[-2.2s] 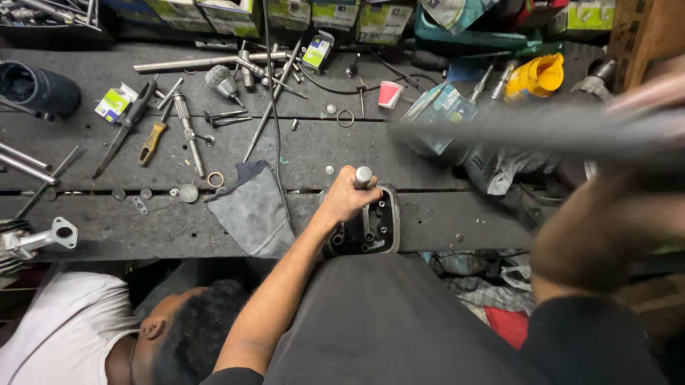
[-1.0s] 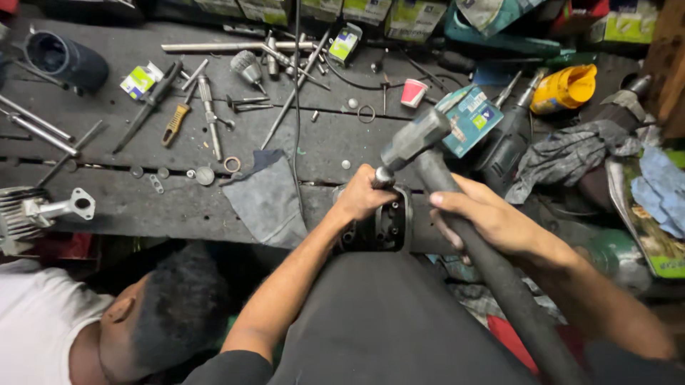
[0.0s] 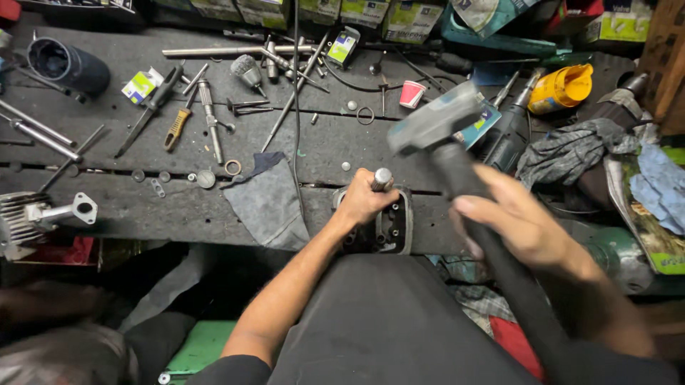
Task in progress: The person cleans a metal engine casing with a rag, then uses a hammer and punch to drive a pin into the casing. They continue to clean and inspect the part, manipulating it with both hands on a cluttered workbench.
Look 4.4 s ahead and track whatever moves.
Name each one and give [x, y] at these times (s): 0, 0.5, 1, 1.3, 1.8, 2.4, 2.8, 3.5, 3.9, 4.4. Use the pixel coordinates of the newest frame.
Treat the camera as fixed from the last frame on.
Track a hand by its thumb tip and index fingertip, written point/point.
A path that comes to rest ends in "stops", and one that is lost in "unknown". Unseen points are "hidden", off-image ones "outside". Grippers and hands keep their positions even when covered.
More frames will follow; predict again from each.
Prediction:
black-handled hammer: [476, 209] [591, 211] [561, 171] [593, 151] [487, 207] [446, 221] [634, 239] [456, 213] [615, 53] [455, 213]
right hand: [472, 205]/[454, 195] [525, 198]/[515, 150] [516, 215]/[500, 189] [591, 170]/[602, 133] [483, 210]/[456, 198] [425, 221]/[410, 204] [560, 232]/[537, 204] [454, 221]/[449, 229] [631, 156]/[641, 103] [455, 235]/[451, 236]

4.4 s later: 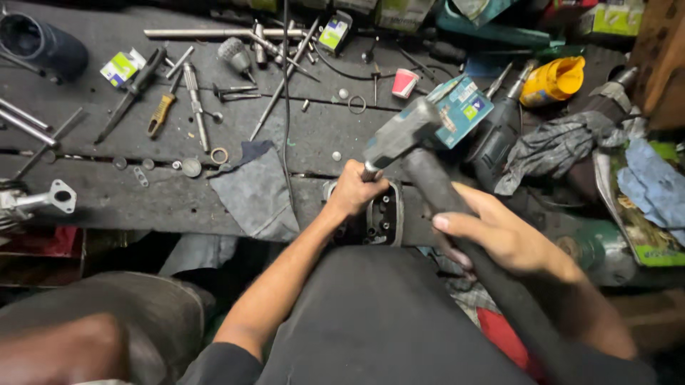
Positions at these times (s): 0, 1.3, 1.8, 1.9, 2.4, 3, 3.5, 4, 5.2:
black-handled hammer: [446, 203] [588, 47] [440, 205] [467, 199] [581, 153] [620, 223] [441, 213] [463, 220] [451, 227]
steel punch: [369, 172] [369, 171] [365, 175] [369, 172] [369, 171] [366, 169] [371, 174] [330, 151] [265, 163]
left hand: [385, 184]/[371, 186] [383, 184]/[368, 188] [384, 184]/[367, 187] [384, 183]/[367, 188] [386, 185]/[369, 189] [380, 185]/[363, 188] [381, 187]/[368, 190] [346, 139]/[343, 159] [268, 173]/[258, 159]
right hand: [445, 226]/[442, 227] [649, 190]/[636, 156] [442, 220]/[438, 233] [476, 222]/[459, 217] [500, 174]/[503, 129] [548, 228]/[535, 182] [421, 228]/[415, 211] [447, 233]/[437, 219] [421, 237]/[436, 218]

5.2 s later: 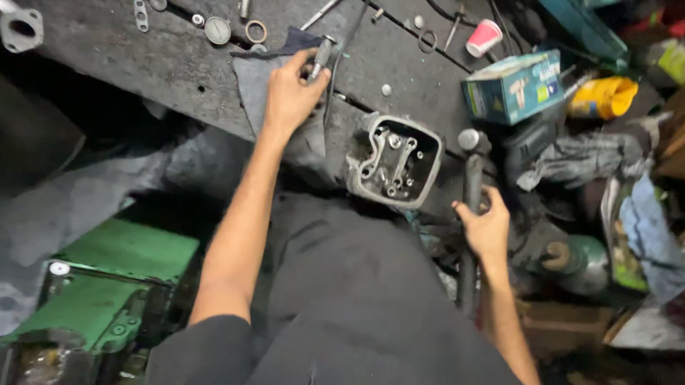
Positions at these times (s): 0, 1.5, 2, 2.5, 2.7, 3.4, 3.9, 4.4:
black-handled hammer: [472, 203] [451, 174] [465, 178] [486, 175] [498, 175] [486, 172] stops
steel punch: [319, 62] [314, 86] [368, 72] [389, 62] [397, 58] stops
dark engine valve: outside outside outside outside [525, 2] [446, 125] [420, 117] [408, 126]
left hand: [326, 72]/[318, 52] [329, 62]/[318, 41] [416, 77]/[403, 61] outside [604, 17]/[616, 1] [466, 143]/[480, 128] [405, 107]/[405, 91] [408, 116]/[413, 99]
right hand: [454, 203]/[475, 189] [445, 164]/[465, 150] [487, 196]/[489, 187] [512, 206]/[510, 193] [534, 191]/[535, 172] [493, 123]/[503, 112] [452, 110]/[459, 111] [444, 121]/[455, 117]

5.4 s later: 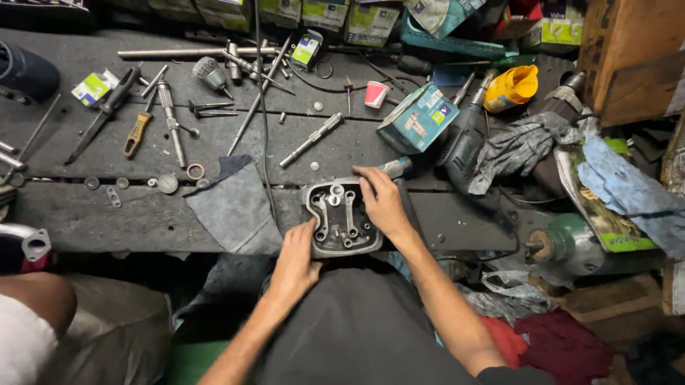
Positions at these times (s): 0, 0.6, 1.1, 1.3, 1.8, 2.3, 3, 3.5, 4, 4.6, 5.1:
metal engine casing: [341, 218] [325, 214] [319, 206] [320, 205] [319, 205] [316, 207] [314, 208] [319, 209] [322, 211] [330, 208] [342, 208]
left hand: [328, 267]/[313, 219] [308, 167]/[318, 151] [345, 239]/[346, 192] [351, 254]/[345, 190] [350, 245]/[343, 188] [344, 250]/[341, 193] [346, 253]/[343, 193] [350, 241]/[345, 194] [353, 242]/[351, 196] [357, 233]/[359, 192] [367, 234]/[367, 192]
right hand: [361, 180]/[356, 169] [356, 245]/[370, 224] [344, 229]/[344, 220] [343, 227]/[342, 219] [346, 232]/[348, 228] [345, 222]/[349, 217] [348, 226]/[350, 222] [351, 235]/[351, 230] [353, 234]/[351, 230] [356, 233]/[354, 231] [365, 234]/[364, 232]

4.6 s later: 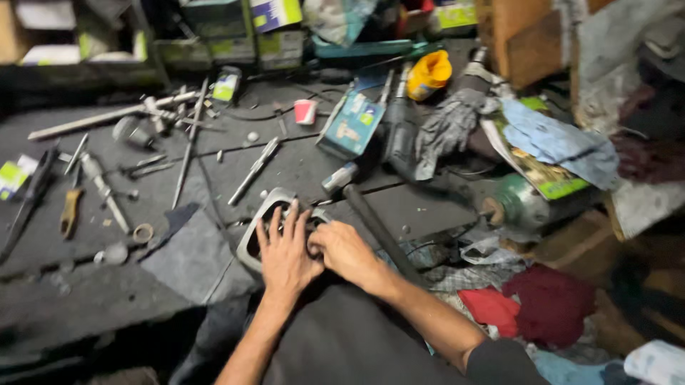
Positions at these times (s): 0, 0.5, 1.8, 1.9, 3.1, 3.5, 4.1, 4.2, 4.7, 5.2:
dark engine valve: hidden hidden [485, 119] [471, 135] [369, 217] [363, 229] [386, 246] [386, 220] [367, 221] [361, 244]
crumpled grey rag: [449, 125] [449, 125] [444, 136] [430, 147] [335, 203] [336, 205] [285, 181] [296, 190] [325, 221] [327, 214]
left hand: [317, 250]/[306, 210] [326, 248]/[313, 208] [350, 228]/[347, 209] [356, 212]/[356, 196] [352, 213]/[356, 205] [352, 216]/[355, 205] [276, 171]/[286, 167] [292, 178]/[296, 166] [326, 223]/[328, 206] [314, 203]/[337, 199]
right hand: [316, 250]/[313, 248] [324, 249]/[322, 247] [467, 142]/[478, 136] [458, 159]/[468, 152] [366, 228]/[364, 220] [358, 235]/[359, 232] [390, 254]/[394, 249] [402, 238]/[405, 237] [381, 250]/[381, 249] [352, 245]/[361, 241]

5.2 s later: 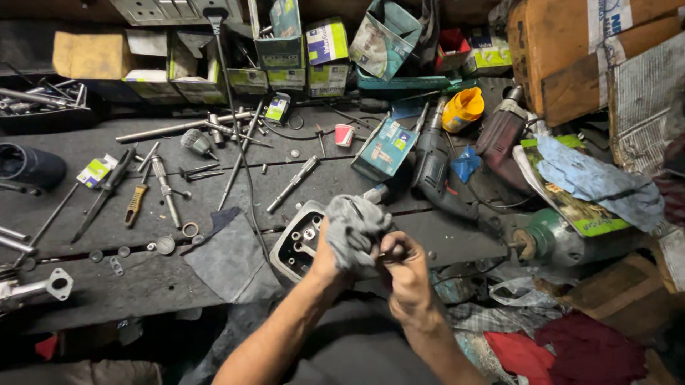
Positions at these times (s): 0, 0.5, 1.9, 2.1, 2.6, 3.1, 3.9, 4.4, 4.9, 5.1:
metal engine casing: [307, 244] [307, 244] [318, 243] [320, 240] [328, 271] [330, 288] [325, 299] stops
dark engine valve: [385, 253] hidden [414, 216] [411, 219] [392, 242] [331, 282] [323, 308] stops
crumpled grey rag: [355, 230] [360, 240] [556, 135] stops
left hand: [345, 207]/[367, 206] [387, 243]/[389, 221] [363, 256]/[355, 251] [366, 243]/[352, 238] [326, 307]/[327, 305] [320, 312]/[318, 299] [318, 317]/[313, 305] stops
right hand: [377, 254]/[385, 250] [427, 276]/[420, 228] [414, 222]/[416, 209] [417, 224]/[420, 204] [394, 234]/[395, 221] [331, 283]/[333, 272] [333, 317]/[324, 308] [329, 324]/[320, 308] stops

